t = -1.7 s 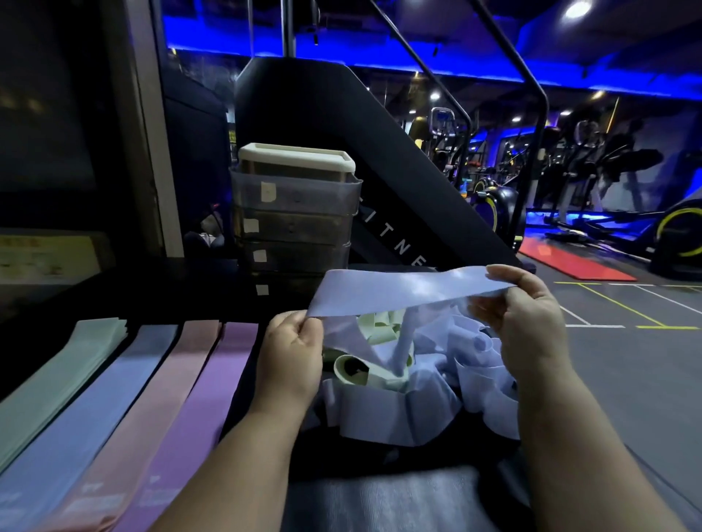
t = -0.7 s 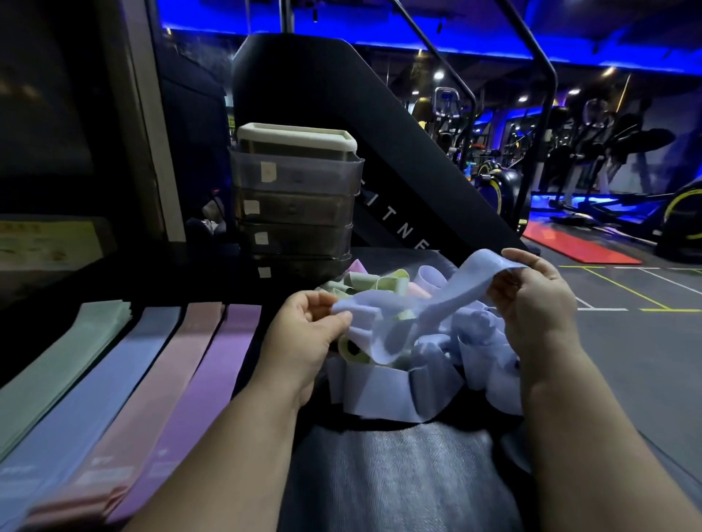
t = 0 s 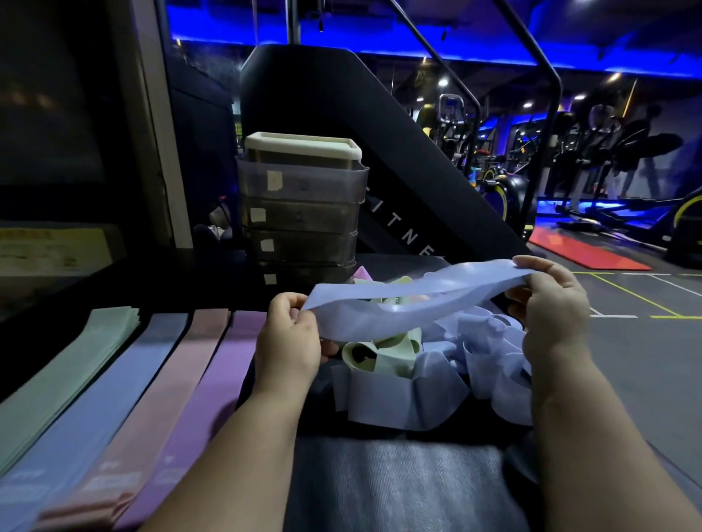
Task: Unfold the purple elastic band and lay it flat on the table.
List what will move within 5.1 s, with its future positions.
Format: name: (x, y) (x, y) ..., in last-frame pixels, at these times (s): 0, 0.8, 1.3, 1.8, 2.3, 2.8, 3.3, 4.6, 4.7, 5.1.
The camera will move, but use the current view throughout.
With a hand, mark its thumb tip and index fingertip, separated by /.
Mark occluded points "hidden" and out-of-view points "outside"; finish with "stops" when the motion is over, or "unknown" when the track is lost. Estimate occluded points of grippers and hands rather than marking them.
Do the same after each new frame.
purple elastic band: (417, 304) (411, 302) (354, 322) (295, 372) (206, 364) (117, 370) (105, 402) (110, 412) (106, 413) (93, 410)
left hand: (300, 313)/(313, 305) (313, 307)/(312, 296) (247, 345)/(244, 356) (160, 405)/(153, 420) (41, 420)/(30, 419) outside outside outside outside (124, 380)/(119, 389)
right hand: (527, 279)/(514, 260) (492, 286)/(482, 271) (468, 271)/(466, 282) (397, 292)/(388, 295) (294, 277)/(285, 264) (195, 277)/(204, 260) (181, 308)/(162, 308) (167, 319)/(169, 317) (166, 318)/(169, 319) (233, 313)/(236, 313)

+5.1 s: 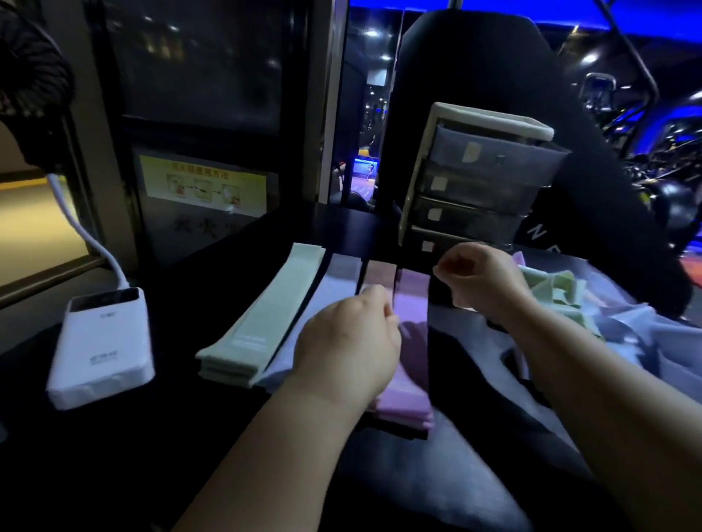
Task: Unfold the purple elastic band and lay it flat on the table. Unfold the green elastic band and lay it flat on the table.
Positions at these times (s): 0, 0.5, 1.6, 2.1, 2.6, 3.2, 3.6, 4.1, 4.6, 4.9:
green elastic band: (566, 333) (566, 333) (576, 331) (607, 311) (593, 313) (594, 309) (616, 310) (598, 299) (582, 300) (625, 274)
left hand: (395, 303)/(385, 309) (557, 337)/(541, 326) (553, 321)/(544, 323) (590, 285)/(572, 280) (562, 274)/(588, 280) (557, 300)/(546, 295) (607, 309)/(588, 320) (578, 304)/(587, 296) (595, 280)/(583, 274) (640, 307)/(599, 309)
right hand: (436, 269)/(439, 271) (579, 307)/(586, 311) (571, 300)/(574, 305) (614, 282)/(604, 277) (570, 296)/(591, 295) (602, 280)/(599, 276) (636, 270)/(626, 261) (618, 269)/(629, 234) (581, 282)/(567, 297) (643, 251)/(630, 268)

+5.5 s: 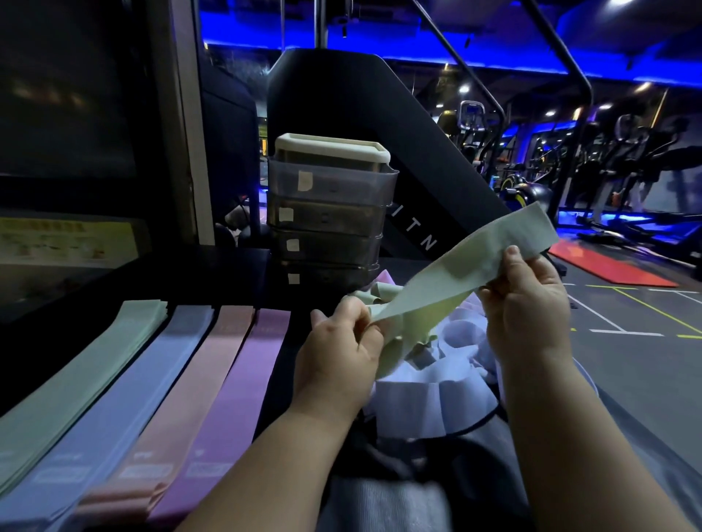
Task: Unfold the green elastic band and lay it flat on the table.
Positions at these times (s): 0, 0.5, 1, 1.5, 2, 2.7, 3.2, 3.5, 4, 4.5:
green elastic band: (450, 280) (455, 305) (462, 300) (368, 349) (226, 362) (23, 380) (3, 400) (14, 401) (15, 405) (23, 404)
left hand: (377, 317)/(366, 323) (367, 352)/(377, 324) (402, 340)/(377, 305) (288, 402)/(291, 352) (155, 426)/(131, 441) outside outside outside outside outside
right hand: (507, 247)/(498, 247) (513, 258)/(507, 253) (514, 266)/(507, 265) (442, 275)/(437, 285) (324, 273)/(322, 275) (172, 299)/(160, 294) (129, 322)/(129, 317) (135, 322)/(145, 324) (135, 323)/(159, 324) (140, 314)/(160, 323)

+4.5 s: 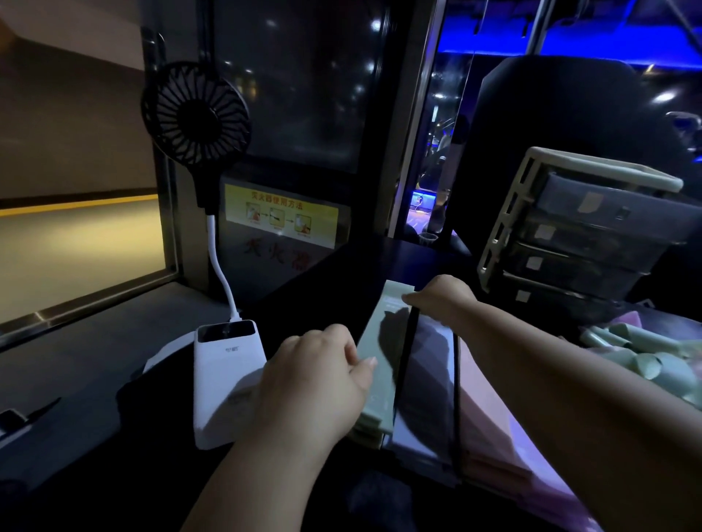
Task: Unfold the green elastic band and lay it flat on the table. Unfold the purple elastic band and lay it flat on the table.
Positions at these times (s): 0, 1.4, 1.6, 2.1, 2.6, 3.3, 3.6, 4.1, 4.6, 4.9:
green elastic band: (384, 356) (417, 358) stops
purple elastic band: (696, 486) (696, 486) (701, 482) (665, 427) (658, 385) (669, 405) (685, 431) (698, 456) (693, 432) (678, 419)
left hand: (376, 343)/(354, 356) outside outside outside outside outside outside outside outside outside
right hand: (404, 298)/(425, 311) outside outside outside outside outside outside outside outside outside

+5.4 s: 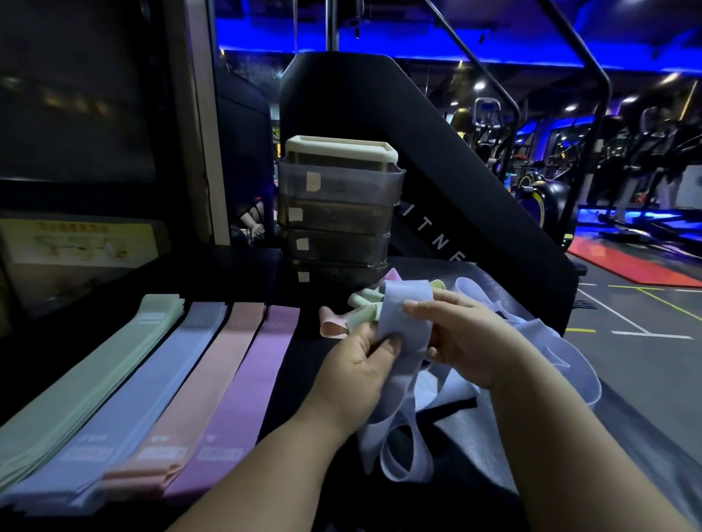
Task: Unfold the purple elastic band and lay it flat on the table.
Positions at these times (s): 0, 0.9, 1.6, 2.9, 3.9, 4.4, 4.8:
purple elastic band: (400, 351) (462, 331) (485, 337) (479, 313) (374, 352) (234, 360) (128, 365)
left hand: (400, 333)/(408, 323) (441, 404)/(430, 368) (417, 413)/(433, 368) (403, 352)/(385, 322) (286, 401)/(286, 417) (151, 403)/(142, 394) (34, 411)/(13, 417)
right hand: (401, 308)/(387, 306) (522, 271)/(514, 271) (567, 274)/(569, 269) (555, 274)/(556, 268) (457, 279)/(459, 282) (349, 285)/(340, 283) (256, 293)/(245, 290)

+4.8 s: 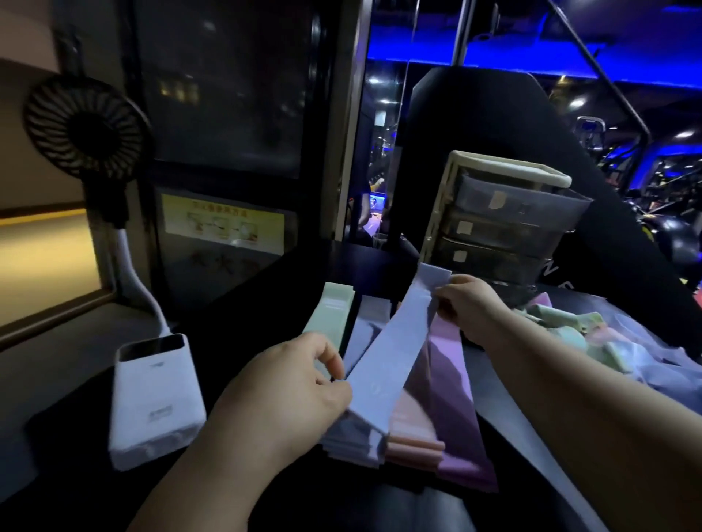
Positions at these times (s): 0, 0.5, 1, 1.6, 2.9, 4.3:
purple elastic band: (397, 349) (365, 365) (365, 371) (365, 375) (349, 373) (349, 373)
purple elastic band: (591, 418) (591, 418) (591, 418) (591, 418) (591, 418) (620, 411)
left hand: (347, 374)/(338, 375) (336, 388)/(325, 388) (334, 393)/(326, 392) (335, 395)/(324, 395) (539, 384)/(516, 376) (643, 385)/(614, 340)
right hand: (436, 298)/(432, 293) (379, 304)/(383, 298) (372, 308)/(381, 301) (373, 310)/(387, 300) (572, 344)/(580, 349) (639, 382)/(654, 380)

